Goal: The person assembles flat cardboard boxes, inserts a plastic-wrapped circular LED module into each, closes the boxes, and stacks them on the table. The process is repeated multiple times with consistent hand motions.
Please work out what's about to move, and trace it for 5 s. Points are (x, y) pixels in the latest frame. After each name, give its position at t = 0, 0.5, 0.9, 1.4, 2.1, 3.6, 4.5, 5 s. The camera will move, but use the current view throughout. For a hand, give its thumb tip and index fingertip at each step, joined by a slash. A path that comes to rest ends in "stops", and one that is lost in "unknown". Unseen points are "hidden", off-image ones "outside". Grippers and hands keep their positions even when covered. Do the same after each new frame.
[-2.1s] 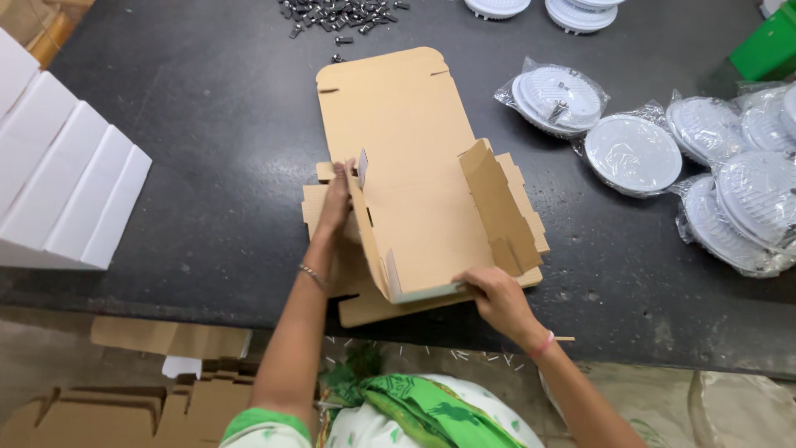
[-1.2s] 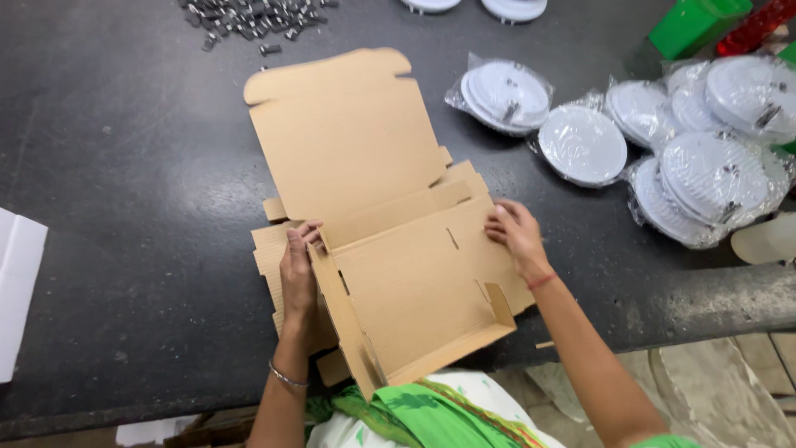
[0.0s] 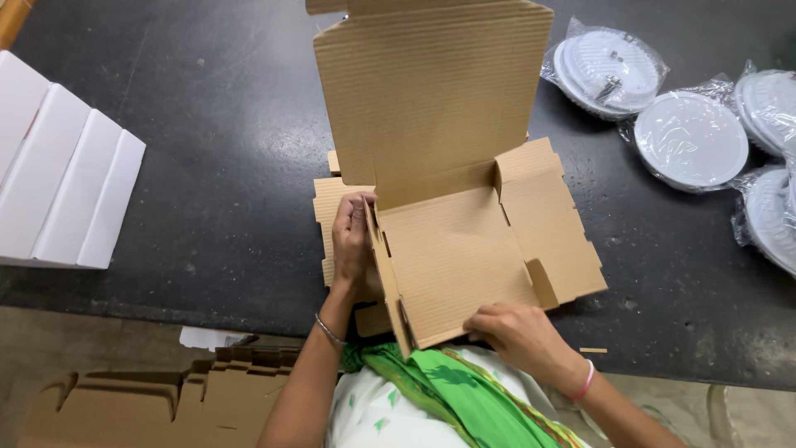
white and brown cardboard mailer box: (448, 230) (444, 193) (444, 200) (442, 178) (460, 183) (422, 170) (414, 164) (406, 164)
left hand: (356, 199)/(376, 204) (395, 212)/(374, 184) (390, 201)/(360, 191) (386, 223)/(351, 219) (459, 263)/(452, 247) (415, 266)/(404, 247) (417, 260)/(417, 255) (410, 234)/(399, 204)
right hand: (482, 339)/(469, 327) (489, 276)/(475, 269) (493, 282)/(484, 276) (448, 276)/(443, 258) (486, 267)/(492, 256) (494, 271)/(490, 247) (504, 224)/(473, 216) (469, 192)/(446, 190)

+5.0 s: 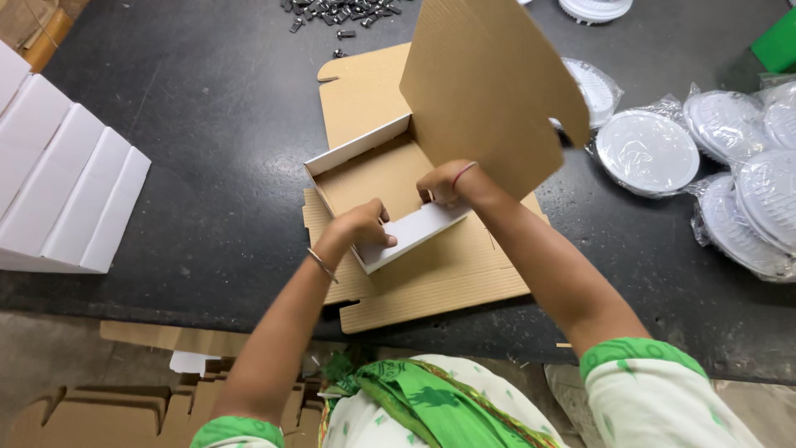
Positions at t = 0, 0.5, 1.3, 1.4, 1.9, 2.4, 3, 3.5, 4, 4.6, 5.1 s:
white and brown cardboard mailer box: (392, 180) (389, 181) (380, 196) (379, 200) (375, 201) (408, 211) (415, 208) (413, 207) (429, 230) (418, 226) (402, 153)
plastic-wrapped round white LED module: (647, 153) (647, 153) (647, 153) (647, 153) (655, 152) (612, 190) (416, 224) (416, 224) hidden hidden hidden
left hand: (394, 242)/(384, 215) (414, 246)/(403, 243) (477, 262)/(453, 223) (478, 270)/(461, 221) (447, 265)/(451, 240) (472, 265)/(471, 249) (320, 209)/(292, 188) (338, 106)/(318, 93) (348, 237)/(359, 221) (387, 302)/(374, 259) (339, 128)/(309, 107)
right hand: (447, 202)/(428, 201) (425, 243)/(425, 224) (495, 197)/(503, 173) (546, 181)/(563, 156) (609, 165)/(611, 166) (686, 170)/(666, 169) (494, 182)/(502, 161) (480, 99)/(485, 80) (505, 209)/(485, 195) (493, 276)/(478, 226) (483, 110)/(501, 83)

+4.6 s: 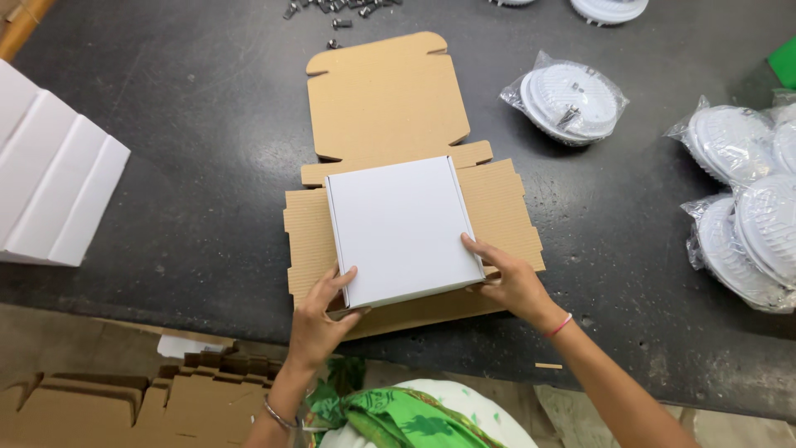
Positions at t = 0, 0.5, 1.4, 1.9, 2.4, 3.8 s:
white and brown cardboard mailer box: (403, 231) (386, 160) (389, 143) (398, 143) (398, 143) (394, 151)
left hand: (364, 310)/(353, 267) (317, 134)/(285, 111) (297, 90)/(301, 98) (307, 88)/(306, 82) (307, 93)/(306, 89) (335, 143)/(306, 146)
right hand: (474, 288)/(463, 237) (469, 122)/(491, 93) (486, 103)/(482, 91) (491, 107)/(484, 92) (492, 108)/(483, 93) (493, 268)/(487, 260)

